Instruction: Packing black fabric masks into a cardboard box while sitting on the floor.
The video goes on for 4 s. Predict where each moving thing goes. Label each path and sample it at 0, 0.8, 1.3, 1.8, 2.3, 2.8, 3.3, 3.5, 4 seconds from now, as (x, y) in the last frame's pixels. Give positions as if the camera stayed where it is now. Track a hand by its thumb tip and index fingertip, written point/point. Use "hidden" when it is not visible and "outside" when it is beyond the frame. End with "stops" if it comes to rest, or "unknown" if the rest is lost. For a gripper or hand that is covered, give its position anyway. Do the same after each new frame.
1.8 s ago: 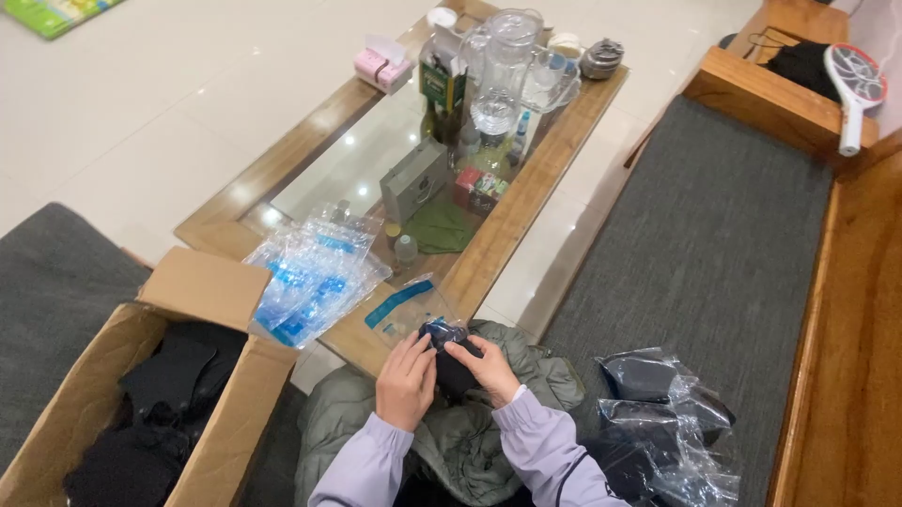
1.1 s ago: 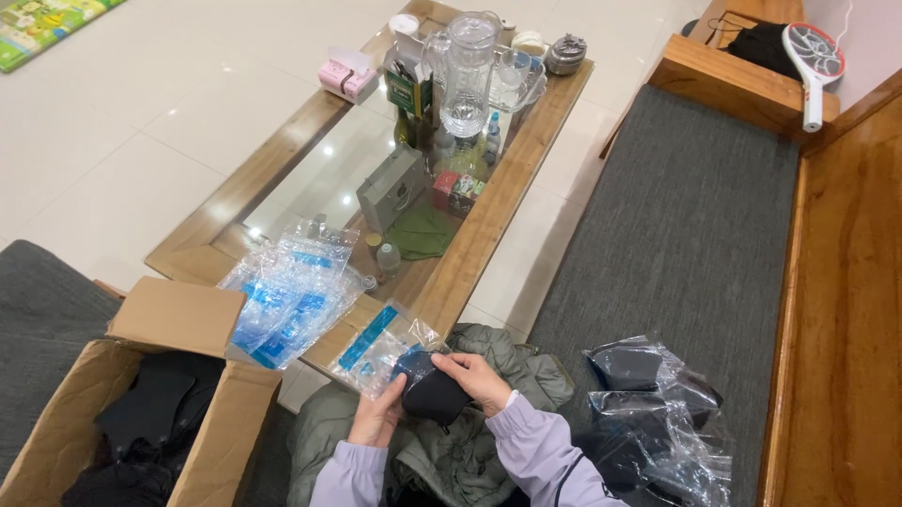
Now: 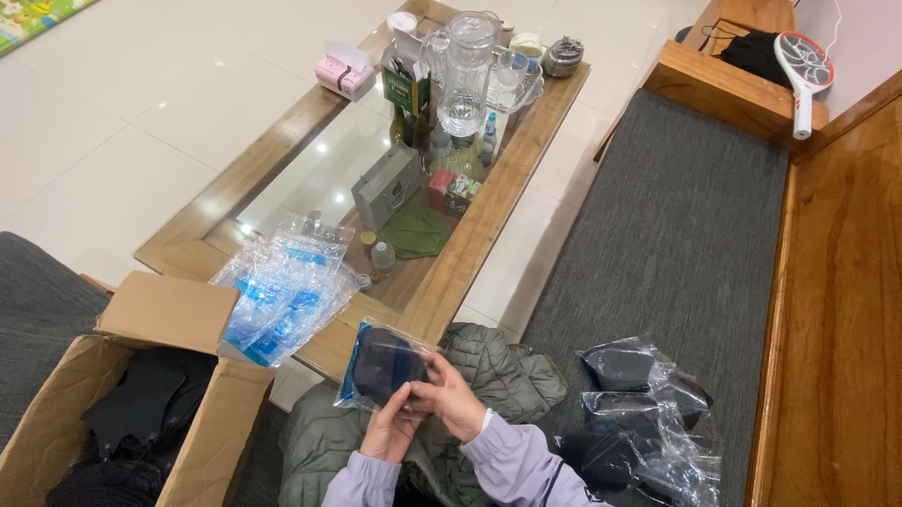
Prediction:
clear plastic bag with blue print: (386, 366) (387, 394) (389, 381) (399, 368) (414, 370) (588, 357) (620, 394) (634, 385) (637, 380)
stack of black fabric masks: (388, 366) (388, 395) (389, 382) (398, 369) (412, 370) (578, 359) (610, 395) (623, 387) (628, 380)
left hand: (404, 391)/(414, 387) (385, 402)/(391, 384) (376, 391)/(376, 369) (383, 392)/(378, 353) (385, 389)/(382, 374) (388, 420)/(387, 414) (382, 420)/(381, 417) (381, 419)/(379, 416) (369, 426)/(366, 420)
right hand: (415, 389)/(415, 356) (421, 395)/(418, 370) (406, 401)/(404, 367) (413, 389)/(406, 356) (416, 389)/(411, 354) (585, 367)/(599, 359) (621, 405)/(638, 411) (633, 396)/(649, 398) (639, 383)/(695, 396)

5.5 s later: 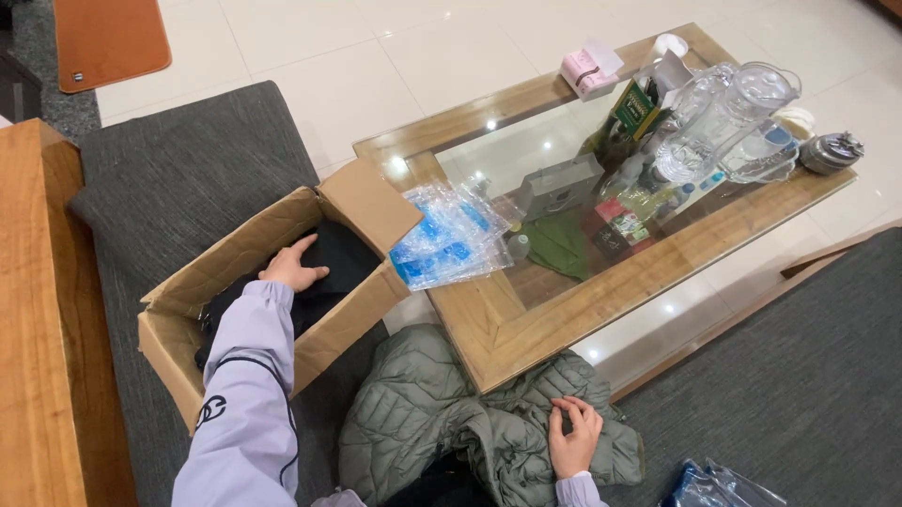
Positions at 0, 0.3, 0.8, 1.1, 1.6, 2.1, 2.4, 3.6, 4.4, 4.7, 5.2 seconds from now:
stack of black fabric masks: hidden hidden (249, 319) (249, 319) (252, 321) (251, 315) (251, 315) (494, 363) (472, 357) (450, 378) (438, 385)
left hand: (324, 273)/(313, 235) (335, 266)/(314, 226) (238, 264)/(221, 235) (241, 320)/(228, 279) (222, 340)/(265, 295) (215, 340)/(232, 320) (225, 350)/(224, 324) (477, 373)/(493, 341) (461, 402)/(467, 390) (449, 390)/(452, 374) (446, 400)/(445, 383)
right hand: (554, 412)/(555, 403) (552, 411)/(553, 403) (553, 409)/(553, 401) (553, 408)/(553, 400) (553, 409)/(553, 400) (554, 407)/(553, 399) (553, 407)/(553, 400) (490, 380)/(498, 352) (498, 385)/(501, 360) (473, 402)/(506, 370) (467, 413)/(489, 382)

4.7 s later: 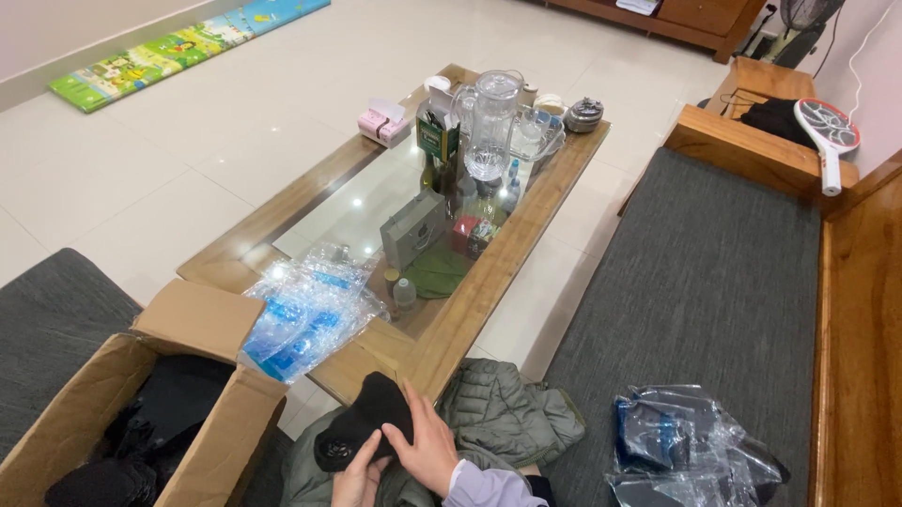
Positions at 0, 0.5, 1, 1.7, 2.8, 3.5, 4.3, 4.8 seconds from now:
stack of black fabric masks: (365, 422) (353, 434) (348, 436) (352, 437) (355, 434) (354, 436) (345, 436) (342, 440)
black fabric mask: hidden hidden (354, 411) (407, 362) (407, 358) (407, 358) (407, 358) hidden
black fabric mask: hidden hidden hidden hidden hidden hidden (320, 384) (378, 358)
left hand: (376, 439)/(375, 422) (375, 449)/(369, 434) (378, 452)/(367, 434) (370, 456)/(363, 438) (377, 455)/(370, 433) (380, 453)/(374, 436) (373, 451)/(367, 436) (360, 459)/(357, 442)
right hand: (389, 429)/(408, 382) (384, 441)/(389, 397) (386, 425)/(386, 412) (429, 370)/(442, 344) (380, 405)/(373, 376) (374, 417)/(367, 378) (382, 424)/(376, 414) (425, 381)/(427, 373)

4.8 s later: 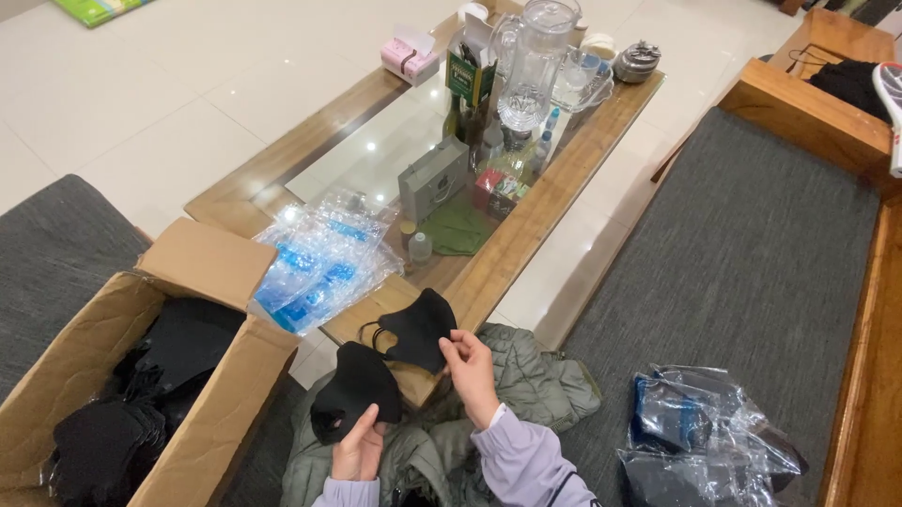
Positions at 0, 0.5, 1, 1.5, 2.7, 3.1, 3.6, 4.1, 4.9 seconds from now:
black fabric mask: (420, 330) (428, 327) (437, 324) (437, 324) (437, 324) (437, 324) hidden hidden hidden
black fabric mask: hidden hidden hidden hidden (380, 382) (397, 350) (421, 327) stops
right hand: (444, 345)/(446, 337) (450, 340)/(456, 322) (450, 342)/(452, 327) (404, 369)/(401, 349) (399, 402)/(393, 393) (429, 358)/(430, 345) (446, 346)/(451, 325) (445, 348)/(448, 322) (435, 344)/(438, 320)

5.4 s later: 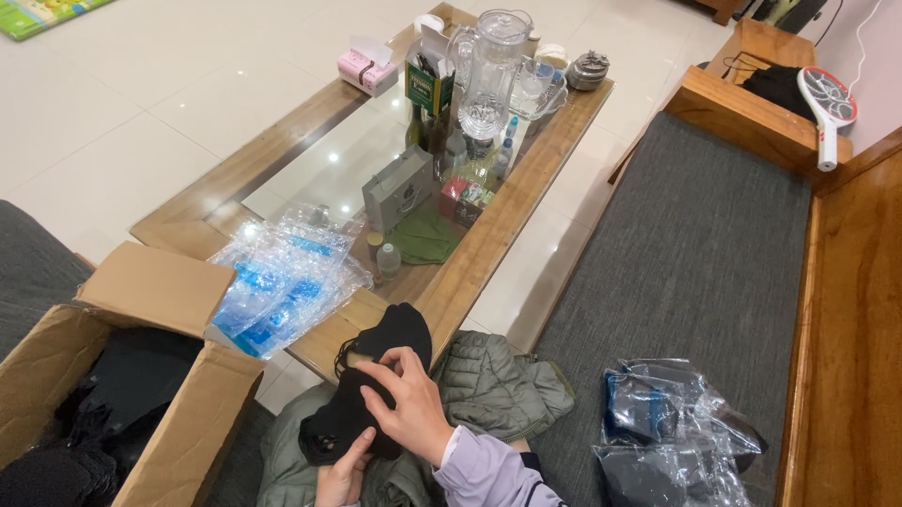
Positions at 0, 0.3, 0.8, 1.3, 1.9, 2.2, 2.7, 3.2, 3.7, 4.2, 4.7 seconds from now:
black fabric mask: hidden hidden (336, 393) (336, 389) (392, 342) stops
left hand: (367, 437)/(360, 414) (369, 437)/(361, 413) (349, 427)/(354, 417) (358, 429)/(349, 407) (340, 440)/(349, 429) (345, 438)/(352, 429) (342, 432)/(347, 423) (358, 432)/(352, 414) (373, 437)/(361, 417) (357, 430)/(361, 418) (358, 430)/(353, 413)
right hand: (367, 393)/(361, 368) (366, 394)/(363, 382) (364, 418)/(359, 411) (379, 398)/(370, 391) (421, 357)/(424, 345) (410, 366)/(417, 336) (410, 367)/(416, 340) (387, 378)/(385, 359) (370, 394)/(366, 362) (363, 410)/(361, 404) (369, 412)/(365, 405)

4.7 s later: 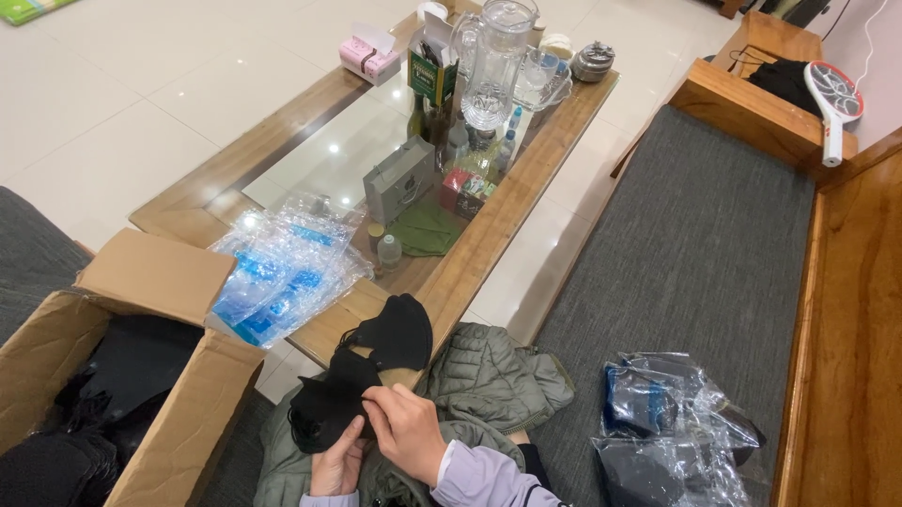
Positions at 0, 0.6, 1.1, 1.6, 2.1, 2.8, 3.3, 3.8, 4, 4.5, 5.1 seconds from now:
stack of black fabric masks: (327, 414) (324, 407) (327, 408) (335, 407) (345, 410) (344, 414) (328, 416) (321, 410) (316, 414) (326, 410) (335, 408)
black fabric mask: (340, 387) (389, 333) (394, 328) (394, 328) (394, 328) (394, 328) (394, 328) (394, 328) hidden hidden hidden
black fabric mask: hidden hidden hidden hidden hidden hidden (341, 387) (382, 335) (386, 340) (393, 336) (394, 337)
left hand: (358, 423)/(352, 406) (339, 425)/(343, 414) (343, 428)/(349, 418) (347, 424)/(342, 407) (368, 427)/(355, 400) (372, 428)/(363, 405) (356, 424)/(344, 399) (336, 427)/(341, 418) (332, 430)/(338, 414) (344, 431)/(346, 416) (352, 426)/(357, 408)
right hand: (369, 406)/(366, 400) (424, 346)/(425, 338) (418, 350)/(423, 327) (415, 354)/(417, 335) (369, 387)/(369, 356) (369, 387)/(364, 377) (369, 407)/(362, 399) (415, 352)/(414, 343) (415, 354)/(414, 346) (423, 349)/(425, 337) (414, 362)/(417, 339)

